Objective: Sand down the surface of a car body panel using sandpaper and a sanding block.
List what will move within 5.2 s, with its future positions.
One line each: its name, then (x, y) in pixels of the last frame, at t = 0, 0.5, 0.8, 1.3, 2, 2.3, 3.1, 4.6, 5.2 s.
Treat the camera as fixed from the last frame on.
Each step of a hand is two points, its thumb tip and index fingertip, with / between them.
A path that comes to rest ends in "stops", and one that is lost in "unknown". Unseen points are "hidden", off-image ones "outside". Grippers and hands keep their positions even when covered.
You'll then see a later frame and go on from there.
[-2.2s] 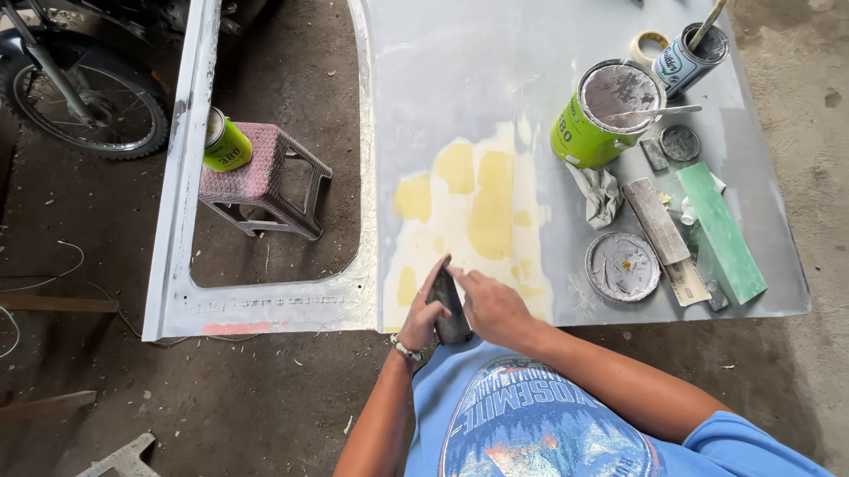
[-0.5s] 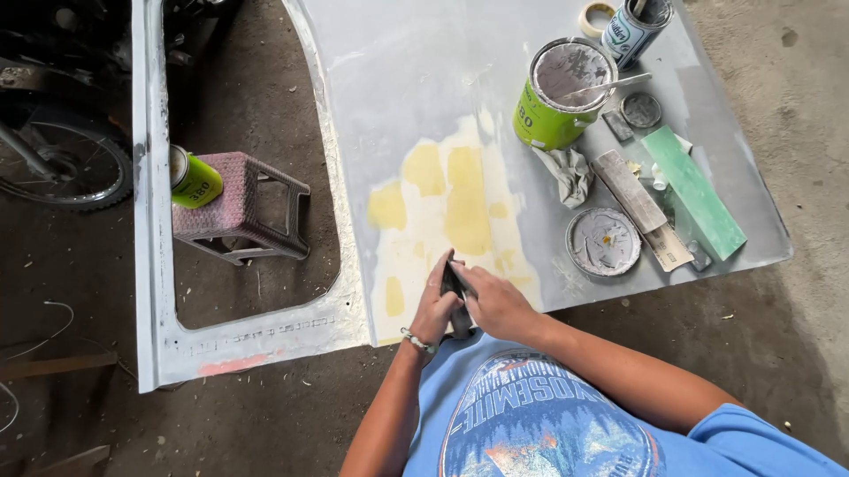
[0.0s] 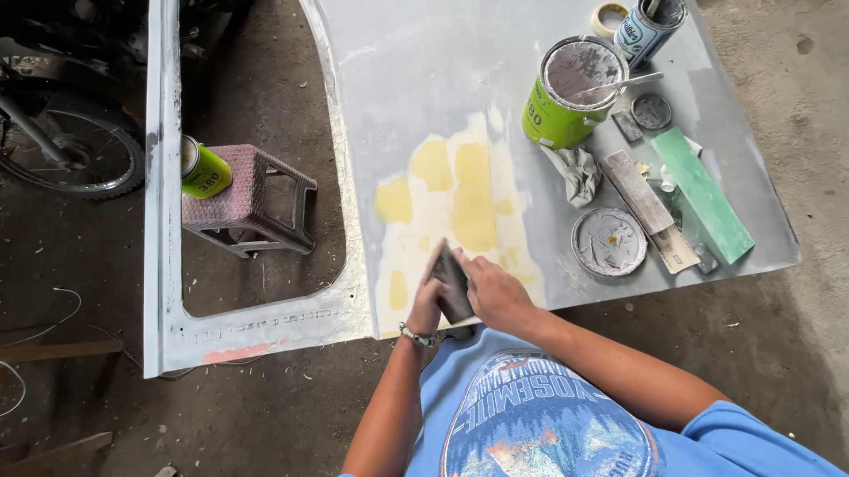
folded dark gray sandpaper: (451, 284) (431, 275) (428, 275) (471, 273) (538, 214) (569, 174) (557, 188) (544, 173) (544, 173)
long gray-brown sanding block: (649, 212) (649, 212) (649, 212) (649, 212) (649, 212) (649, 212) (649, 212) (491, 233) (442, 290)
left hand: (443, 283)/(445, 242) (407, 253)/(435, 237) (410, 253)/(427, 236) (460, 262)/(462, 247) (508, 217)/(513, 215) (545, 183)/(526, 185) (556, 228)/(530, 214) (442, 271)/(401, 250) (369, 313)/(347, 290)
right hand: (472, 287)/(457, 248) (464, 324)/(438, 297) (456, 327)/(436, 296) (481, 261)/(474, 242) (563, 200)/(557, 203) (612, 155)/(596, 157) (598, 182)/(600, 169) (469, 219)/(459, 185) (402, 294)/(381, 273)

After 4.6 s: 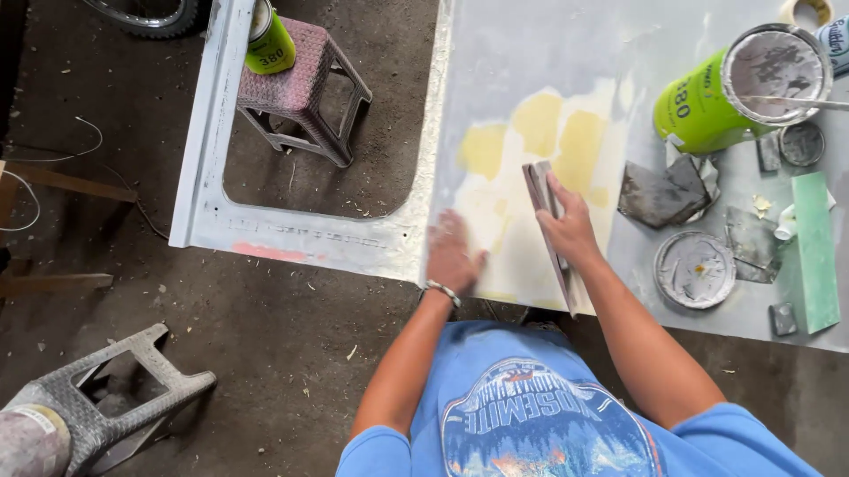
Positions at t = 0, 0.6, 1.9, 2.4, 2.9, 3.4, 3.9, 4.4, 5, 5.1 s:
long gray-brown sanding block: (554, 237) (484, 274) (471, 262) (471, 217) (466, 276) (513, 290) (502, 288) (493, 292) (505, 278) (501, 274)
left hand: (486, 252)/(455, 212) (398, 261)/(386, 228) (406, 281)/(388, 262) (402, 282)/(389, 262) (393, 288)/(392, 264) (432, 309)/(435, 289) (423, 304)/(423, 285) (445, 304)/(449, 290) (465, 311)/(472, 288) (468, 307)/(472, 290)
right hand: (542, 215)/(549, 175) (439, 258)/(429, 229) (423, 256)/(400, 236) (430, 206)/(421, 176) (416, 287)/(390, 268) (468, 309)/(440, 291) (458, 307)/(430, 291) (453, 290)/(432, 269) (474, 263)/(455, 237) (461, 290)/(438, 266)

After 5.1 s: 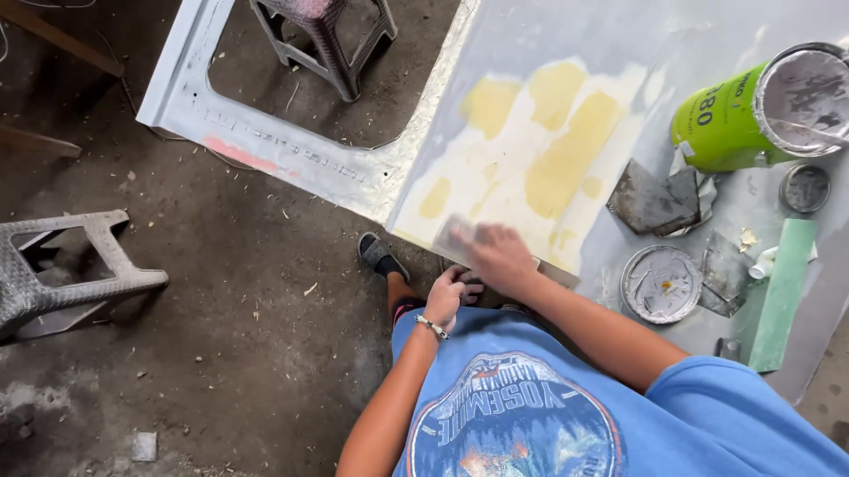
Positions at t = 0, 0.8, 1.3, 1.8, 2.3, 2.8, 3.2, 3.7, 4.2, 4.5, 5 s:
long gray-brown sanding block: (507, 257) (530, 214) (493, 236) (502, 224) (469, 264) (491, 242) (491, 240) (501, 222) (489, 239) (489, 235) (523, 224)
left hand: (465, 287)/(472, 270) (454, 254)/(454, 262) (418, 232)/(427, 237) (413, 228)/(408, 240) (409, 230)/(418, 244) (410, 231)/(417, 243) (408, 230)/(417, 242) (406, 232)/(414, 240) (402, 232)/(410, 241) (400, 230)/(411, 237) (410, 242)/(404, 216)
right hand: (469, 265)/(451, 236) (505, 195)/(499, 166) (461, 222)/(445, 193) (441, 196)/(441, 173) (422, 232)/(415, 206) (452, 201)/(450, 180) (456, 199)/(456, 174) (467, 175)/(476, 148) (453, 194)/(461, 168) (453, 191)/(458, 166) (492, 175)/(510, 147)

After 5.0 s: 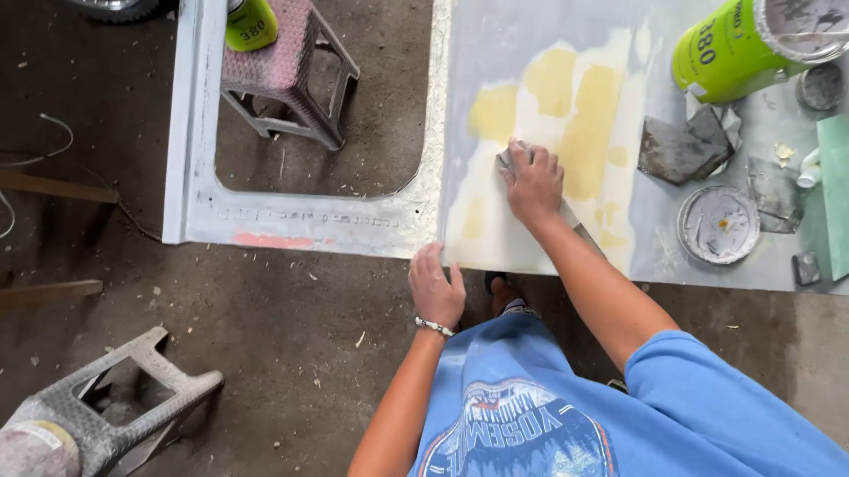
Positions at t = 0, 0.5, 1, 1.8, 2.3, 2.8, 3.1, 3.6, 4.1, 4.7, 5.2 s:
long gray-brown sanding block: (552, 205) (551, 210) (559, 211) (528, 119) (519, 147) (511, 170) (523, 122) (510, 159) (516, 183) (537, 137) (525, 134)
left hand: (455, 265)/(439, 243) (483, 240)/(457, 204) (477, 216)/(461, 185) (462, 181)/(446, 154) (460, 182)/(446, 153) (456, 184)/(441, 152) (456, 185)/(442, 154) (454, 185)/(440, 154) (461, 181)/(454, 151) (459, 186)/(451, 155) (460, 188)/(450, 154)
right hand: (504, 172)/(512, 140) (506, 178)/(515, 148) (504, 194)/(501, 165) (482, 100)/(479, 70) (475, 112)/(471, 84) (467, 138)/(464, 105) (480, 91)/(475, 60) (467, 129)/(464, 101) (476, 151)/(479, 117) (499, 103)/(509, 73) (488, 105)/(502, 75)

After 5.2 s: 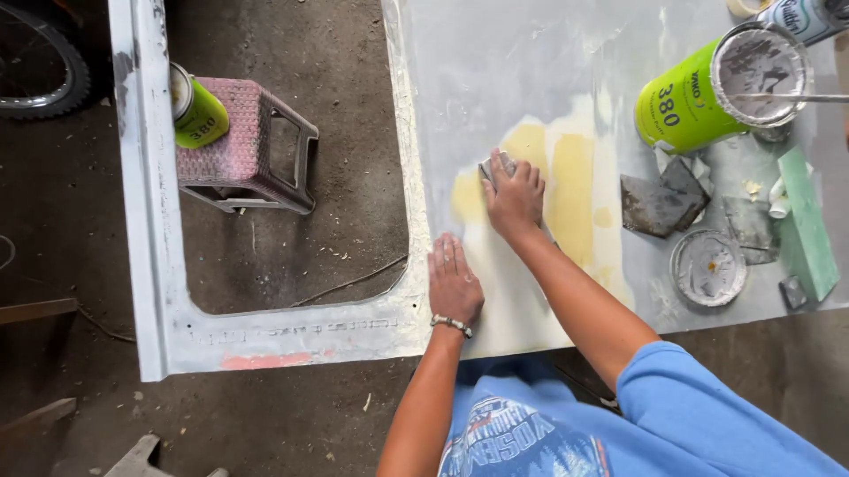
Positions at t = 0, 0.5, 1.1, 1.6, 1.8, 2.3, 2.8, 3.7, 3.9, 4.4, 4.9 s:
long gray-brown sanding block: (527, 213) (518, 209) (512, 230) (510, 195) (507, 212) (523, 247) (525, 269) (523, 265) (532, 178) (562, 255) (566, 241)
left hand: (469, 272)/(453, 239) (467, 266)/(454, 236) (472, 262)/(452, 231) (471, 262)/(451, 231) (468, 262)/(450, 232) (470, 262)/(451, 231) (472, 266)/(454, 235) (476, 264)/(464, 236) (480, 261)/(466, 229) (485, 179)/(451, 143) (512, 157)/(491, 118)
right hand: (485, 188)/(494, 157) (475, 173)/(479, 143) (459, 206)/(457, 177) (463, 159)/(464, 131) (458, 184)/(456, 152) (477, 220)/(480, 189) (476, 246)/(478, 215) (479, 237)/(479, 205) (491, 149)/(496, 118) (552, 187)/(551, 171) (559, 175)/(570, 156)

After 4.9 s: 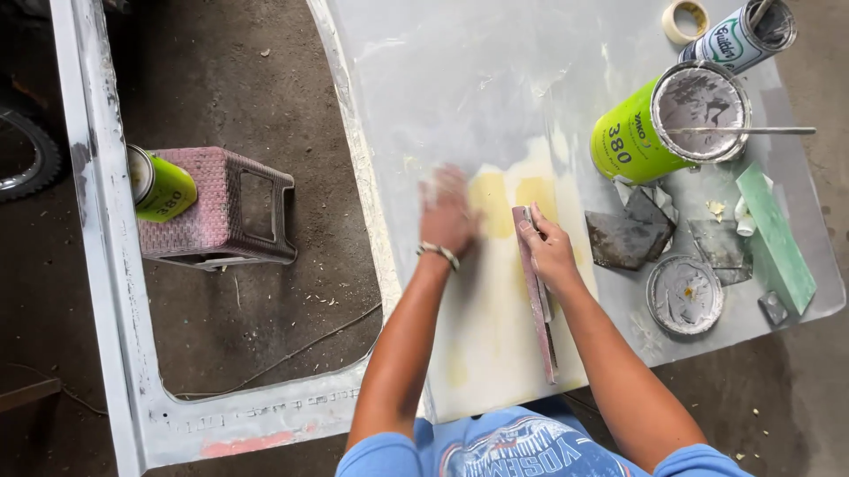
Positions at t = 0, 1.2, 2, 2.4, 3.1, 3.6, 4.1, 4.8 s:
long gray-brown sanding block: (536, 291) (508, 269) (503, 255) (508, 256) (525, 206) (521, 242) (532, 279) (548, 260)
left hand: (476, 210)/(452, 174) (452, 242)/(439, 214) (448, 239)/(434, 208) stops
right hand: (523, 227)/(534, 205) (464, 236)/(461, 205) (456, 228)/(454, 198) (455, 231)/(454, 200) (484, 169)/(484, 138) (482, 214)/(480, 183) (482, 251)/(480, 222) (506, 220)/(506, 193)

